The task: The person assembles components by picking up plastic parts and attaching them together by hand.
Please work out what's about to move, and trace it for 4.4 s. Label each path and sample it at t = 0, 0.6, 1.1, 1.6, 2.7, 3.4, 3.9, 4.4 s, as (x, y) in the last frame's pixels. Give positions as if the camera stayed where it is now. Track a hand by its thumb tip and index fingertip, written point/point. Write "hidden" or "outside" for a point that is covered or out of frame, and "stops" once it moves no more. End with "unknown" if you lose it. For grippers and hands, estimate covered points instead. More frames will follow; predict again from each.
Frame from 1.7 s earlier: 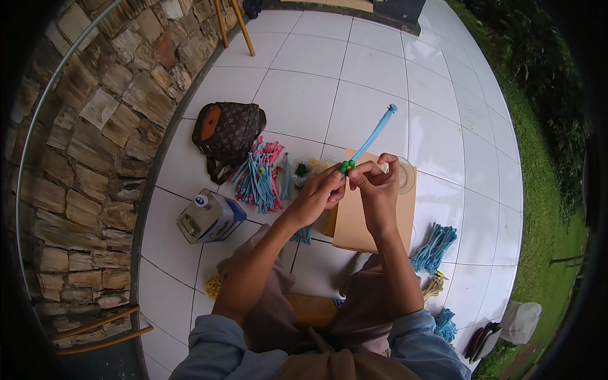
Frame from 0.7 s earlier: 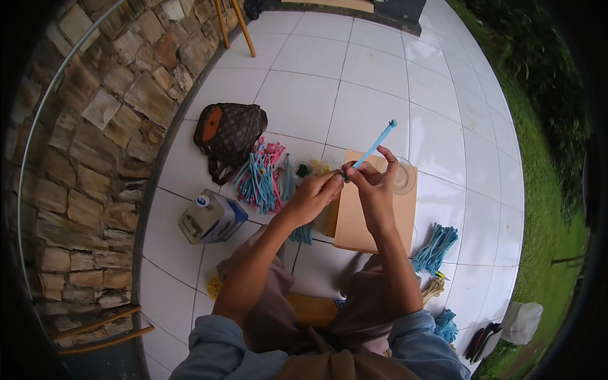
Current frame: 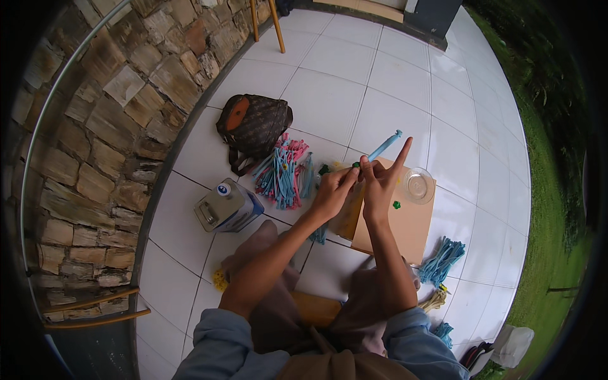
light blue plastic strap: (357, 165) (299, 154) (270, 158) (267, 200) (274, 188) (274, 188) (274, 188) hidden
green plastic flower: (356, 165) (304, 152) (283, 179) (268, 198) (276, 180) stops
light blue plastic strap: hidden hidden hidden hidden hidden hidden (318, 224) (324, 201)
left hand: (355, 169)/(354, 185) (285, 162)/(282, 168) (280, 156)/(272, 143) (272, 176)/(265, 174) (306, 199)/(307, 191) (305, 202)/(303, 197) (317, 223)/(314, 216) (320, 199)/(316, 177)
right hand: (364, 159)/(409, 141) (304, 145)/(338, 126) (300, 147)/(305, 131) (269, 197)/(269, 198) (315, 204)/(313, 194) (320, 204)/(321, 196) (320, 223)/(327, 215) (330, 201)/(341, 190)

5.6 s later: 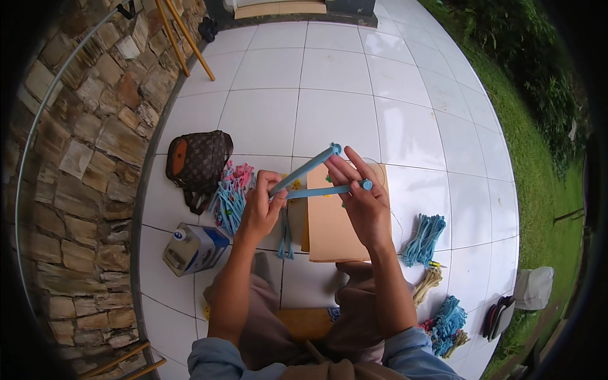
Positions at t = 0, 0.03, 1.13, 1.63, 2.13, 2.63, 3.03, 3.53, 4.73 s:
light blue plastic strap: (296, 194) (293, 193) (285, 194) (292, 190) (286, 179) (282, 173) (276, 183) (251, 177) (225, 204)
left hand: (287, 187)/(281, 180) (279, 182)/(275, 177) (279, 193)/(281, 212) (288, 187)/(286, 206) (285, 177)/(292, 191) (281, 173)/(292, 180) (293, 176)/(289, 184) (258, 169)/(264, 178) (224, 207)/(232, 212)
right hand: (358, 181)/(348, 149) (359, 179)/(349, 148) (348, 167)/(351, 145) (351, 179)/(356, 168) (355, 200)/(357, 186) (350, 207)/(350, 199) (333, 192)/(332, 185) (321, 193)/(326, 194) (293, 214)/(294, 212)

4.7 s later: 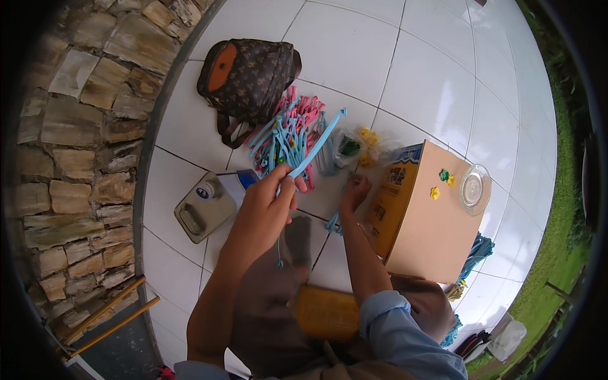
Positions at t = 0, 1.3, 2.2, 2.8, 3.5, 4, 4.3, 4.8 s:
light blue plastic strap: (293, 174) (545, 324) (547, 323) (540, 273) (536, 276) (522, 257) (490, 218) (414, 208)
left hand: (291, 179)/(302, 190) (522, 340)/(524, 331) (516, 350)/(521, 338) (526, 297)/(507, 292) (522, 293)/(504, 290) (509, 276)/(491, 273) (463, 245)/(447, 218) (334, 145)/(355, 128)
right hand: (353, 177)/(355, 176) (543, 336)/(549, 320) (542, 330)/(557, 308) (547, 295)/(573, 226) unknown

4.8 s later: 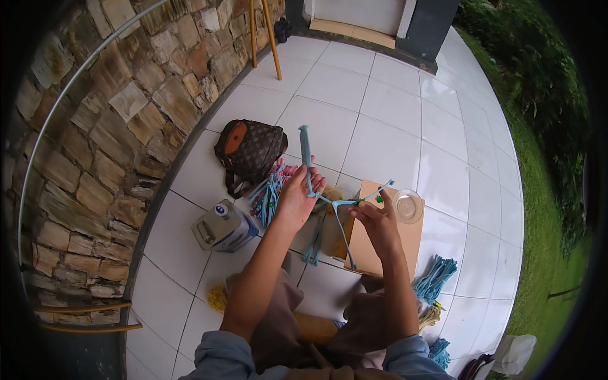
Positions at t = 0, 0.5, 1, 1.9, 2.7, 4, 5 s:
light blue plastic strap: hidden (344, 192) (350, 192) (363, 196) (357, 177) (358, 177) (371, 186)
yellow plastic flower: (381, 209) (381, 209) (381, 209) (381, 209) (371, 209) (378, 197) (397, 194)
light blue plastic strap: hidden (339, 193) (344, 188) (346, 185) (342, 172) (350, 176) (351, 181)
left hand: (303, 162)/(313, 160) (344, 197)/(343, 184) (339, 192)/(335, 191) (359, 196)/(344, 198) (355, 178)/(343, 187) (375, 189)/(362, 185) (368, 187)/(355, 192)
right hand: (363, 204)/(378, 192) (373, 188)/(372, 167) (395, 186)/(392, 171) (417, 189)/(410, 178) (373, 215)/(377, 202) (377, 201)/(392, 183) (398, 198)/(418, 188)

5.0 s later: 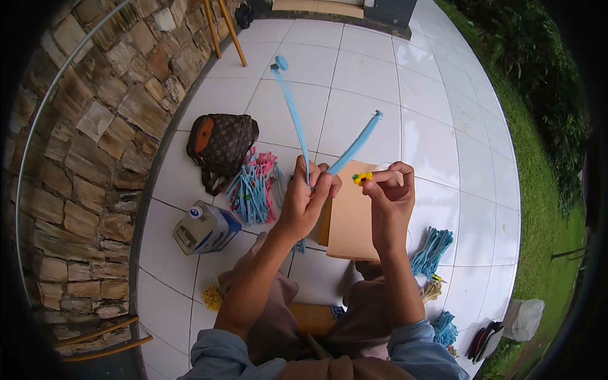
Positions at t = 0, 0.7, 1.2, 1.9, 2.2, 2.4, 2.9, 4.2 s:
light blue plastic strap: (331, 172) (354, 176) (355, 174) (355, 174) (352, 172) (352, 167) hidden (264, 187)
yellow plastic flower: (363, 178) (356, 179) (352, 174) hidden hidden hidden hidden (255, 176)
light blue plastic strap: (307, 169) (325, 189) (326, 191) (329, 187) (332, 184) (332, 184) (283, 186) hidden
left hand: (328, 174)/(313, 182) (340, 189)/(325, 192) (342, 191)/(327, 193) (342, 187)/(329, 189) (343, 188)/(333, 188) (342, 185)/(337, 179) (282, 171)/(266, 164) (298, 231)/(298, 224)
right hand: (365, 182)/(390, 167) (362, 184)/(382, 174) (359, 181)/(381, 173) (352, 175)/(381, 156) (355, 171)/(385, 160) (358, 167)/(384, 160) (350, 202)/(354, 193) (313, 229)/(318, 225)

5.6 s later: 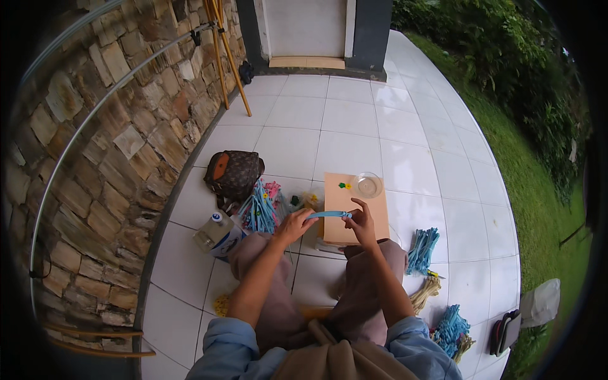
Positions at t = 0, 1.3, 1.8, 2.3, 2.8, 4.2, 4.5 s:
light blue plastic strap: (315, 216) (328, 194) (314, 170) (323, 171) (322, 173) (308, 174) (314, 174)
light blue plastic strap: hidden (315, 190) (302, 171) (312, 169) (306, 171) (302, 174) (308, 174)
yellow plastic flower: (348, 186) (348, 186) (348, 186) (348, 186) (348, 186) hidden (326, 176)
left hand: (317, 221)/(314, 214) (325, 197)/(315, 197) (314, 173)/(306, 177) (323, 173)/(314, 176) (319, 178)/(307, 179) (315, 175)/(303, 183) (323, 177)/(306, 182)
right hand: (343, 220)/(351, 201) (338, 192)/(339, 184) (350, 194)/(350, 183) (348, 197)/(348, 182) (355, 165)/(352, 161) (344, 193)/(347, 189) (326, 184)/(332, 179)

